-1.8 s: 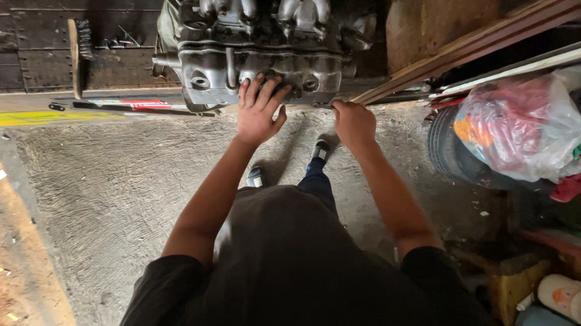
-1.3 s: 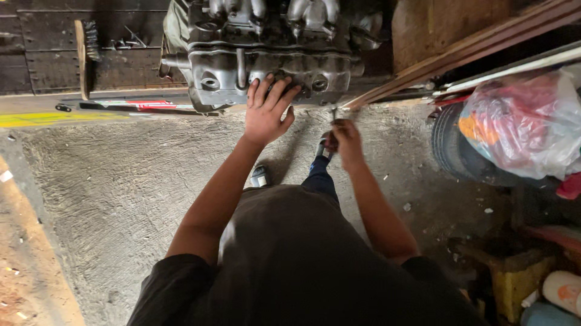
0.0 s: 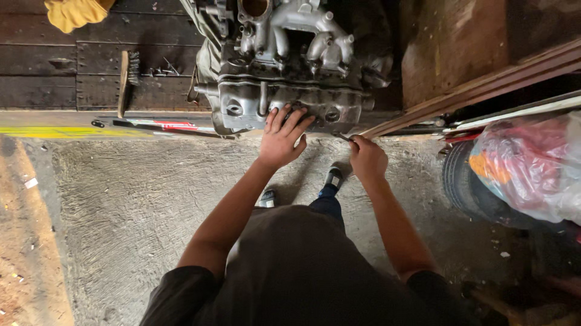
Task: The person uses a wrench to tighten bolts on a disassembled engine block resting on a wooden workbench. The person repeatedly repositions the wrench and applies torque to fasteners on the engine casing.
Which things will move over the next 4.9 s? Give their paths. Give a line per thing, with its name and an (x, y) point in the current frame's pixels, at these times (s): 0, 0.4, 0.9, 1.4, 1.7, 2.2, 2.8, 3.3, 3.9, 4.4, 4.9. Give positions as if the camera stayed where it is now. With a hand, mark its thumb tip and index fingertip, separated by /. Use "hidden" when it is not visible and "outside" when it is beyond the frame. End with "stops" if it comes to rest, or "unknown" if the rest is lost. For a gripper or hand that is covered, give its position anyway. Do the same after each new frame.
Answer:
metal combination wrench: (350, 141) (349, 151) (335, 151) (329, 151) (328, 151) (331, 151) (359, 143) (333, 150) (331, 150) (349, 139) (349, 162)
right hand: (351, 143)/(353, 139) (348, 150)/(347, 145) (336, 153)/(333, 151) (331, 152)/(329, 148) (329, 152)/(328, 149) (331, 151)/(330, 148) (358, 147)/(363, 145) (333, 148)/(332, 147) (327, 141)/(325, 150) (350, 141)/(352, 140) (346, 162)/(345, 165)

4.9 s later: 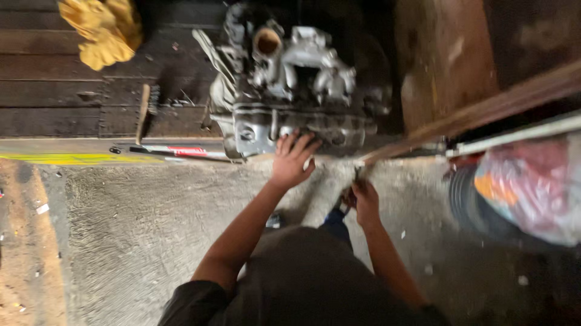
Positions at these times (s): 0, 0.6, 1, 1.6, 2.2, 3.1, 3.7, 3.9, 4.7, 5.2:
metal combination wrench: (356, 184) (342, 175) (342, 175) (360, 166) (341, 173) (335, 172) (363, 167) (362, 168) (343, 174) (360, 164)
right hand: (353, 184)/(353, 187) (341, 176)/(342, 173) (342, 175)/(341, 171) (362, 169)/(361, 163) (342, 175)/(340, 173) (336, 172)/(335, 169) (362, 169)/(363, 164) (361, 169)/(364, 165) (342, 172)/(341, 171) (361, 166)/(362, 160)

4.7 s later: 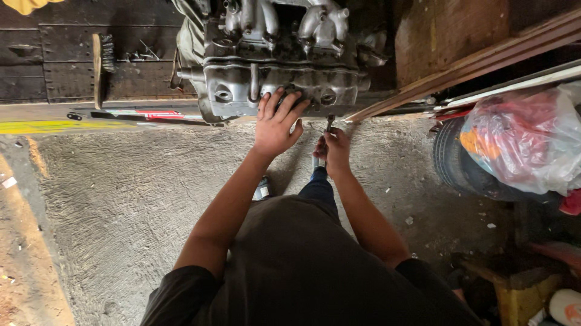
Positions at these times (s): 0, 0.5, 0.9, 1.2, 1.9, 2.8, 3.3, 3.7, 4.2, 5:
metal combination wrench: (327, 135) (346, 124) (350, 137) (333, 141) (327, 136) (354, 129) (329, 135) (323, 135) (345, 124) (335, 134)
right hand: (327, 133)/(325, 132) (347, 126)/(348, 120) (348, 134)/(346, 132) (334, 140)/(332, 138) (327, 135)/(325, 133) (351, 131)/(351, 127) (329, 139)/(328, 135) (325, 135)/(323, 132) (346, 128)/(346, 122) (332, 133)/(332, 132)

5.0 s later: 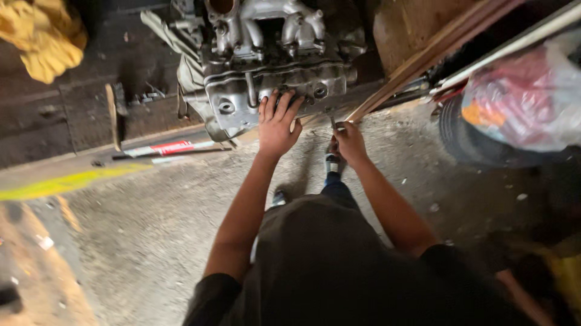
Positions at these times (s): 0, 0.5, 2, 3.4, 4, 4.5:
metal combination wrench: (336, 131) (326, 130) (317, 136) (314, 135) (319, 129) (321, 141)
left hand: (297, 121)/(300, 98) (294, 119)/(299, 97) (277, 116)/(270, 96) (281, 114)/(270, 96) (282, 114)/(272, 96) (284, 113)/(276, 95)
right hand: (333, 131)/(333, 130) (325, 128)/(323, 129) (317, 138)/(315, 137) (314, 135)/(312, 133) (320, 134)/(320, 125) (321, 139)/(319, 137)

